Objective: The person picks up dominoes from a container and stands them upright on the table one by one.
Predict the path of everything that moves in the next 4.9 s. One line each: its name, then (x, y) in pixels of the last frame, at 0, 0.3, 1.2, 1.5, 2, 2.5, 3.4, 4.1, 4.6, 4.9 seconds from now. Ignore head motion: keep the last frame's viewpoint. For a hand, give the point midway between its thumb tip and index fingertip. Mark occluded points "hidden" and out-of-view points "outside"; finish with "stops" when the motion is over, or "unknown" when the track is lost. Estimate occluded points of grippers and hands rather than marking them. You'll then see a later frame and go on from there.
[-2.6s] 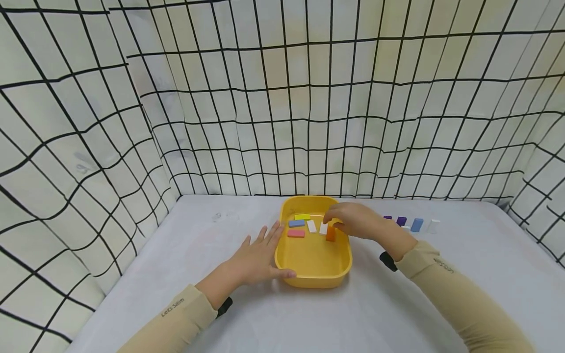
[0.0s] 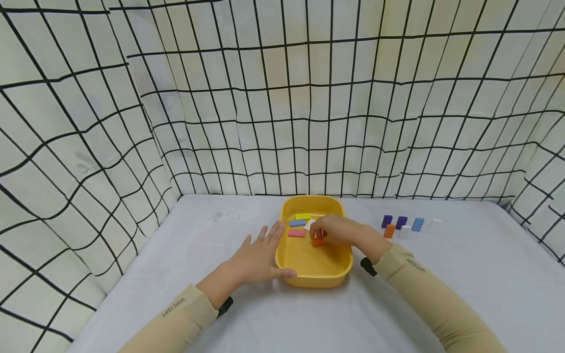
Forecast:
orange domino: (318, 241) (319, 241) (326, 232) (335, 228) (354, 229) (376, 225) (412, 219) (424, 222) (423, 229) (422, 233)
right hand: (305, 242) (304, 241) (315, 231) (324, 226) (341, 227) (363, 223) (400, 215) (412, 218) (414, 228) (413, 230)

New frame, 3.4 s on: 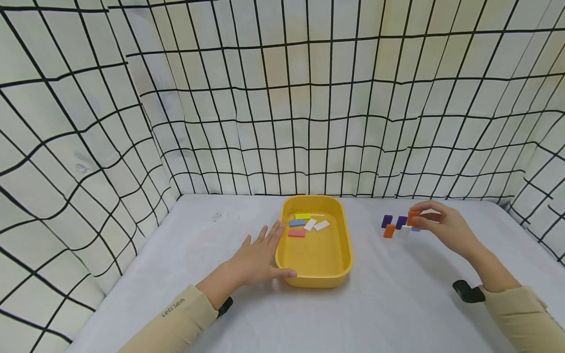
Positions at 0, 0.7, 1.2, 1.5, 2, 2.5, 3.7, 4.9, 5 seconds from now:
orange domino: (412, 219) (424, 221) (423, 228) (423, 233) stops
right hand: (400, 215) (412, 218) (414, 227) (413, 230) (413, 232) (420, 223) (346, 213) (306, 226) (306, 227)

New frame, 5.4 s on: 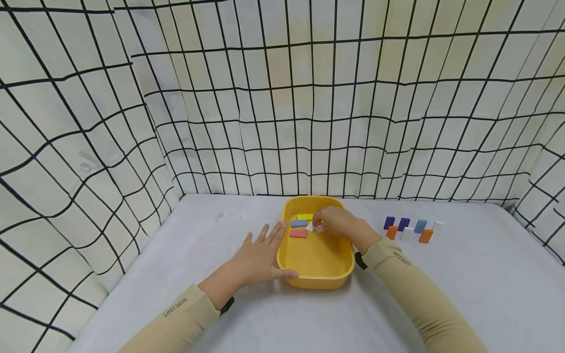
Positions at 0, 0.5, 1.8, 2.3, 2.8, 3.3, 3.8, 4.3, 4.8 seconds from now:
white domino: (320, 228) (319, 229) (322, 221) (329, 218) (345, 216) (373, 211) (400, 210) (426, 211) (443, 217)
right hand: (309, 227) (308, 227) (307, 223) (313, 221) (329, 217) (356, 212) (382, 211) (410, 211) (427, 216)

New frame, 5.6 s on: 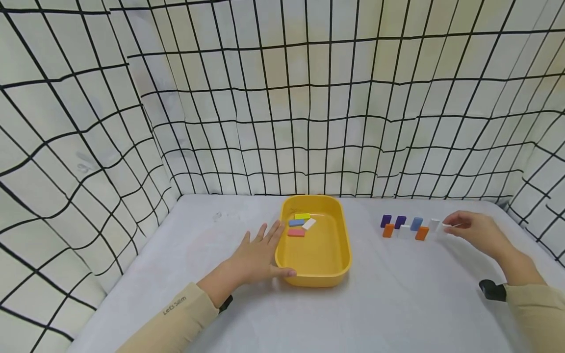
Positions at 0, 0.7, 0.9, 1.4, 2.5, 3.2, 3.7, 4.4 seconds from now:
right hand: (432, 228) (427, 231) (427, 231) (434, 221) (346, 214) (308, 225) (301, 226) (294, 228)

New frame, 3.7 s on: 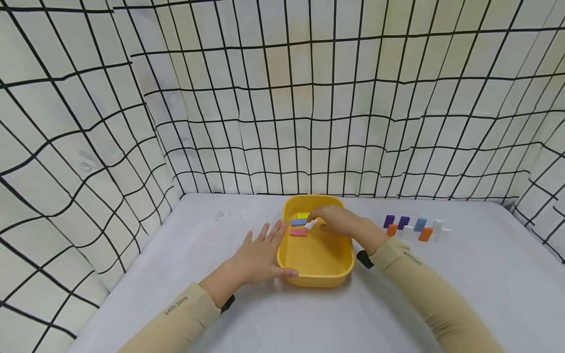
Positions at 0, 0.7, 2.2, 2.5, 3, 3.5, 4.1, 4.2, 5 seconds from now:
white domino: (311, 225) (309, 225) (312, 227) (313, 224) (317, 219) (327, 215) (349, 215) (353, 216) (379, 226)
right hand: (303, 225) (297, 227) (300, 229) (299, 227) (302, 221) (311, 217) (332, 218) (337, 218) (366, 227)

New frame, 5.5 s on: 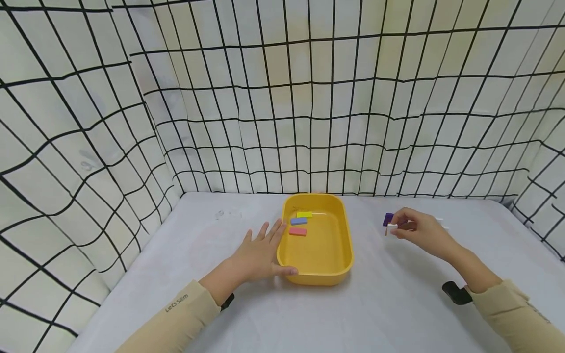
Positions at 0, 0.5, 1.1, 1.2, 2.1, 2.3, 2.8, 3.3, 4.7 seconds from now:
right hand: (379, 229) (383, 236) (382, 239) (381, 239) (386, 224) (375, 223) (335, 216) (305, 224) (285, 240)

